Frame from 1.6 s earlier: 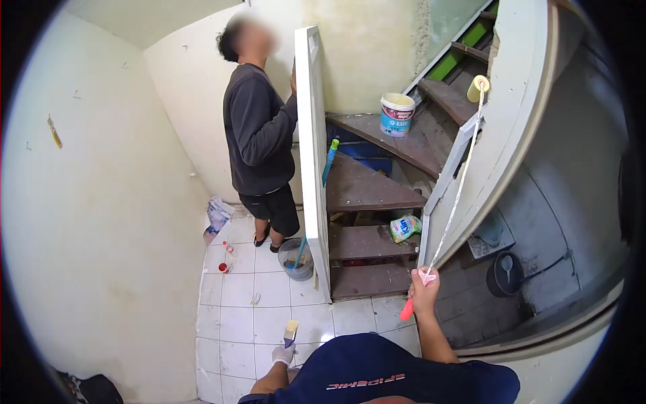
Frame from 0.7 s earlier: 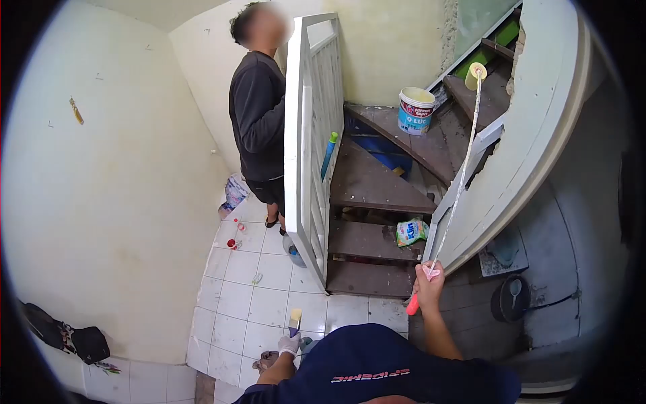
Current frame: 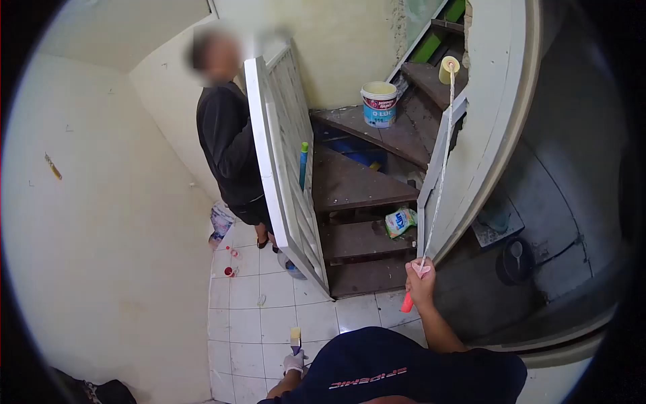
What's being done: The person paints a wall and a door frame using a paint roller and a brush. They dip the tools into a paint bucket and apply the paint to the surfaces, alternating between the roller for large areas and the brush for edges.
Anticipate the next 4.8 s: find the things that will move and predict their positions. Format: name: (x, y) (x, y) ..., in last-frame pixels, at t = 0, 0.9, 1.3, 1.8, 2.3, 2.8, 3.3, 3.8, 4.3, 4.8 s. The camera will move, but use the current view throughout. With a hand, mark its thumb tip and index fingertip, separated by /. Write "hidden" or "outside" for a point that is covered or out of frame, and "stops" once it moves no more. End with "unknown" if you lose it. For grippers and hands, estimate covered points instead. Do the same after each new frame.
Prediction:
long paint roller with red handle: (441, 184) (425, 220) (432, 217) (424, 198) (419, 201) (416, 201) (413, 199) (412, 198) (415, 199) (416, 203)
paint brush with purple handle: (296, 342) (273, 339) (276, 343) (272, 343) (269, 341) stops
left hand: (303, 352)/(304, 357) (276, 349)/(276, 356) (279, 349)/(279, 354) (276, 351)/(275, 357) stops
right hand: (407, 266)/(414, 266) (374, 292)/(381, 293) (378, 288)/(386, 290) (374, 277)/(382, 279) (368, 280)/(376, 281) stops

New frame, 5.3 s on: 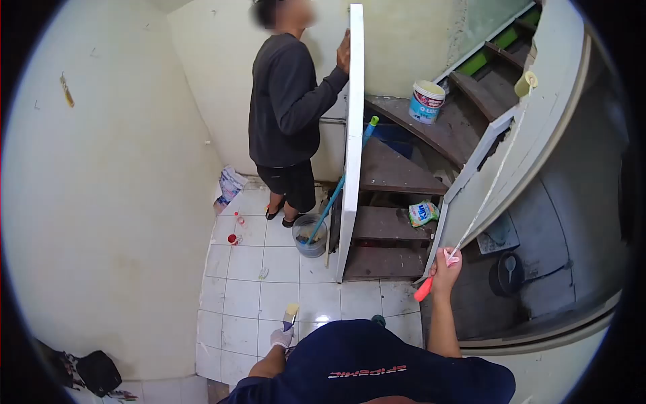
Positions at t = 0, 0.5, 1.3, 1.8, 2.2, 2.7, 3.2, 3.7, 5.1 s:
long paint roller with red handle: (491, 190) (491, 188) (499, 194) (501, 188) (499, 163) (492, 143) (487, 165) (480, 157) (480, 164)
paint brush with purple handle: (290, 318) (289, 321) (294, 319) (294, 319) (310, 309) (345, 287) (390, 234) (421, 211) (312, 158)
left hand: (293, 329)/(291, 335) (293, 330)/(293, 337) (298, 329)/(296, 336) (298, 329)/(297, 336) (316, 320)/(308, 322) (349, 298)/(342, 299) (392, 257)/(392, 252) (424, 232)/(421, 225) (328, 169)/(327, 165)
right hand: (440, 249)/(444, 251) (440, 250)/(445, 253) (449, 252)/(453, 255) (469, 251)/(454, 251) (472, 234)/(460, 230) (476, 215)/(464, 214) (479, 214)/(467, 215) (467, 220)/(456, 221) (452, 204)/(453, 204)

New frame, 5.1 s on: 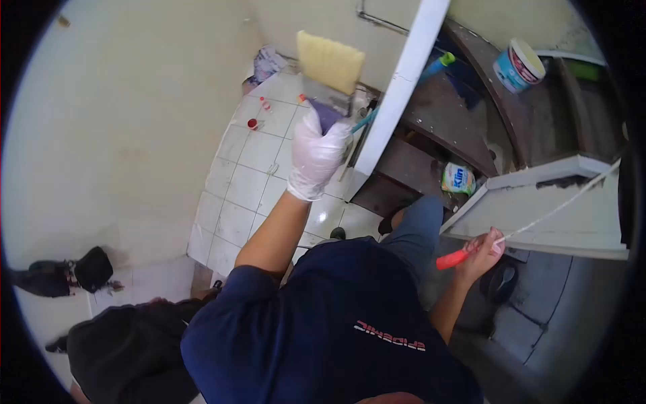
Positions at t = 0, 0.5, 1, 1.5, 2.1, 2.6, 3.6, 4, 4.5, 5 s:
long paint roller with red handle: (550, 213) (555, 158) (573, 82) (590, 61) (596, 71) hidden hidden hidden hidden hidden
paint brush with purple handle: (327, 89) outside outside outside hidden hidden hidden hidden hidden hidden
left hand: (346, 115)/(350, 105) (409, 0)/(394, 9) outside outside/(362, 10) unknown
right hand: (493, 231)/(494, 229) (515, 178)/(507, 187) (525, 128)/(529, 131) (575, 90)/(576, 95) (582, 95)/(583, 100) (599, 104)/(599, 110) (581, 54)/(583, 61) unknown

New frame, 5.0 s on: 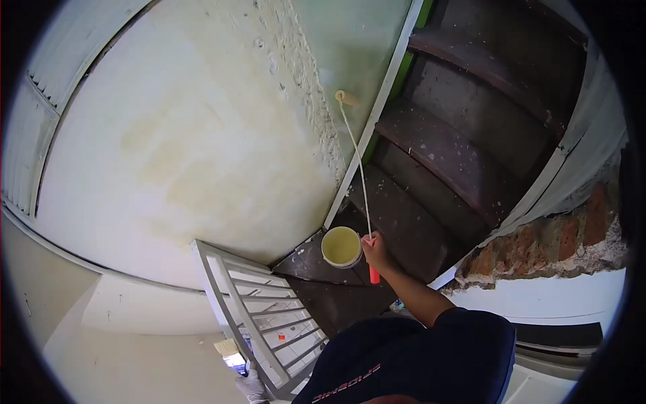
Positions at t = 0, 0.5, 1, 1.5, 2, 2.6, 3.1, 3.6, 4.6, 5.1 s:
long paint roller with red handle: (363, 184) (372, 173) (381, 159) (384, 144) (398, 112) (395, 124) (391, 129) (394, 119) (385, 123) (407, 44)
right hand: (361, 240)/(366, 239) (372, 229)/(375, 228) (371, 207)/(374, 209) (379, 198)/(383, 199) (390, 169)/(393, 172) (386, 175)/(389, 176) (380, 181)/(384, 182) (382, 168)/(386, 168) (370, 167)/(376, 168) (391, 91)/(393, 95)

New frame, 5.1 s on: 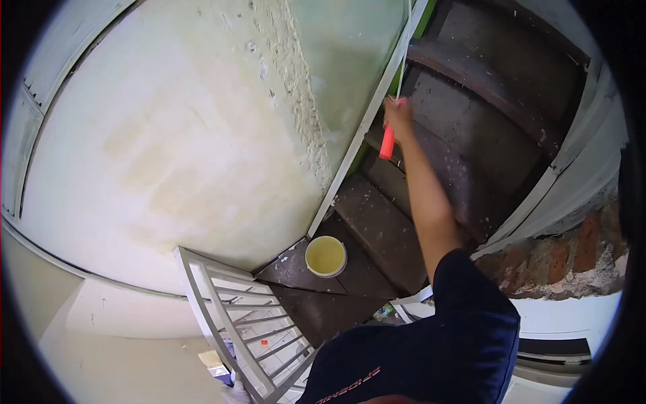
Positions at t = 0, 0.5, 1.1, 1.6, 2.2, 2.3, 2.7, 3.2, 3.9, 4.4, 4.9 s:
long paint roller with red handle: (405, 56) (412, 32) (363, 146) (359, 160) (369, 158) (376, 142) (340, 217) (336, 224) (339, 225) (343, 221) (347, 216)
right hand: (384, 103)/(386, 107) (389, 78)/(389, 85) (347, 199)/(353, 199) (345, 211)/(349, 213) (353, 206)/(358, 207) (356, 195)/(361, 197) (338, 265)/(344, 265) (336, 270)/(341, 269) (338, 273)/(343, 274) (343, 268)/(348, 269) (347, 267)/(353, 268)

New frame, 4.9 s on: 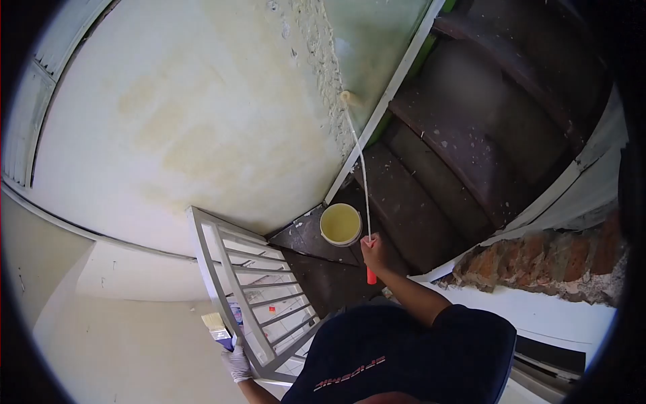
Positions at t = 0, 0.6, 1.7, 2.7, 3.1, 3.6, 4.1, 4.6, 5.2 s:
long paint roller with red handle: (365, 184) (365, 176) (365, 162) (355, 154) (388, 39) (395, 20) (385, 50) (379, 45) (360, 108)
right hand: (361, 237)/(367, 238) (364, 227)/(369, 228) (370, 215)/(374, 215) (367, 210)/(371, 209) (390, 116)/(396, 115) (398, 97)/(404, 97) (399, 123)/(405, 123) (395, 120)/(402, 117) (360, 174)/(369, 172)

